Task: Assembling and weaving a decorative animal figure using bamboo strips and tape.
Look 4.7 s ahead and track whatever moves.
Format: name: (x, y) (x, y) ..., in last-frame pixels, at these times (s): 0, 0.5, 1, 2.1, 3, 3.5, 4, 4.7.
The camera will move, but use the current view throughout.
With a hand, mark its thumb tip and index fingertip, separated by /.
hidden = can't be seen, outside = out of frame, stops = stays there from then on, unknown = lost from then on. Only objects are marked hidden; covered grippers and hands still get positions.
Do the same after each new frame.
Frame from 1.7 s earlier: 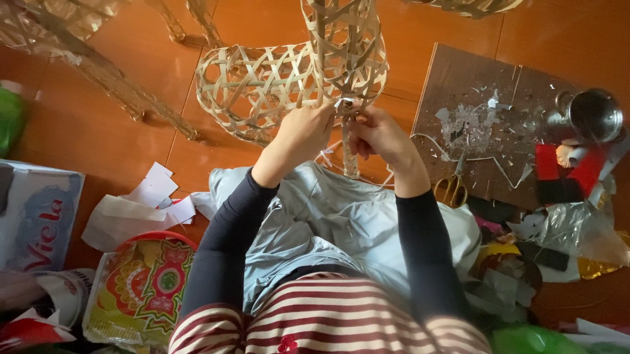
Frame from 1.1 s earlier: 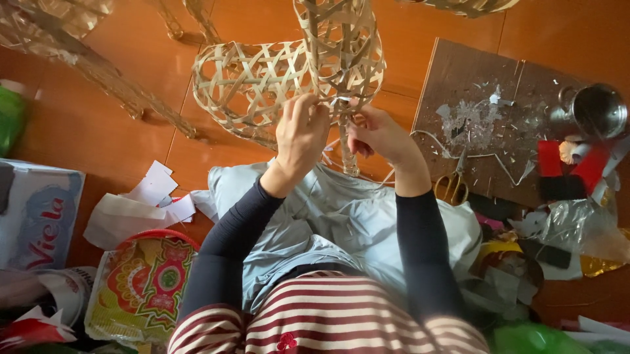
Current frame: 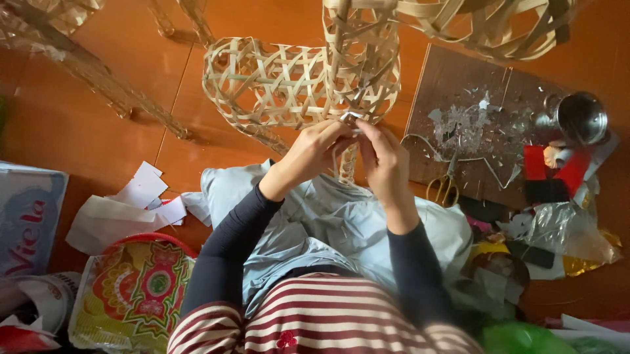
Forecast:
woven bamboo animal figure: (333, 71) (329, 72) (333, 80) (336, 87) (339, 86) (335, 81) (339, 81) (336, 91)
long white tying strip: (349, 118) (346, 120) (352, 129) (354, 138) (357, 139) (391, 146) (385, 146) (354, 138)
left hand: (348, 141)/(347, 134) (342, 145)/(343, 141) (342, 153)/(348, 143) (333, 159)/(348, 152) (344, 161)/(354, 149) (345, 142)/(347, 135) (342, 147)/(339, 137) (341, 156)/(340, 151)
right hand: (362, 139)/(358, 120) (351, 144)/(354, 136) (356, 149)/(354, 140) (360, 166)/(366, 159) (364, 163)/(364, 156) (352, 151)/(354, 144) (350, 152)/(351, 142) (364, 144)/(365, 141)

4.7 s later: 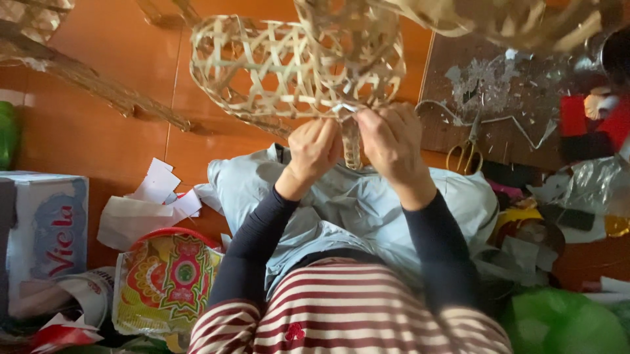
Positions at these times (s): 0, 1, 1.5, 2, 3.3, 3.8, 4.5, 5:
woven bamboo animal figure: (325, 57) (278, 30) (287, 37) (314, 44) (331, 24) outside (336, 4) (339, 1)
gold-handled scissors: (469, 148) (459, 135) (460, 140) (359, 149) hidden hidden (463, 132) (463, 132)
long white tying strip: (346, 110) (387, 121) (379, 121) (388, 111) (332, 119) stops
left hand: (338, 130)/(336, 124) (302, 107)/(297, 110) (308, 114)/(306, 111) (320, 123)/(318, 118) (349, 136)/(328, 112) (286, 68)/(285, 38) (288, 75)/(283, 52) (306, 47)/(276, 1)
right hand: (359, 115)/(360, 112) (444, 148)/(465, 131) (437, 155)/(451, 133) (365, 173)/(353, 148) (369, 78)/(372, 66) (356, 58)/(357, 60) (355, 83)/(358, 74) (358, 53)/(363, 32)

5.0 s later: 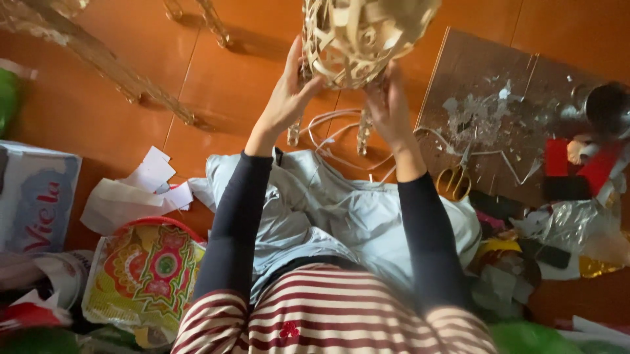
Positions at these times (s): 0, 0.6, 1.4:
woven bamboo animal figure: (354, 39) (373, 80) (364, 29)
left hand: (319, 77)/(296, 32) (331, 85)/(340, 76) (311, 99)/(310, 78)
right hand: (367, 87)/(373, 68) (381, 82)/(376, 79) (367, 94)/(372, 78)

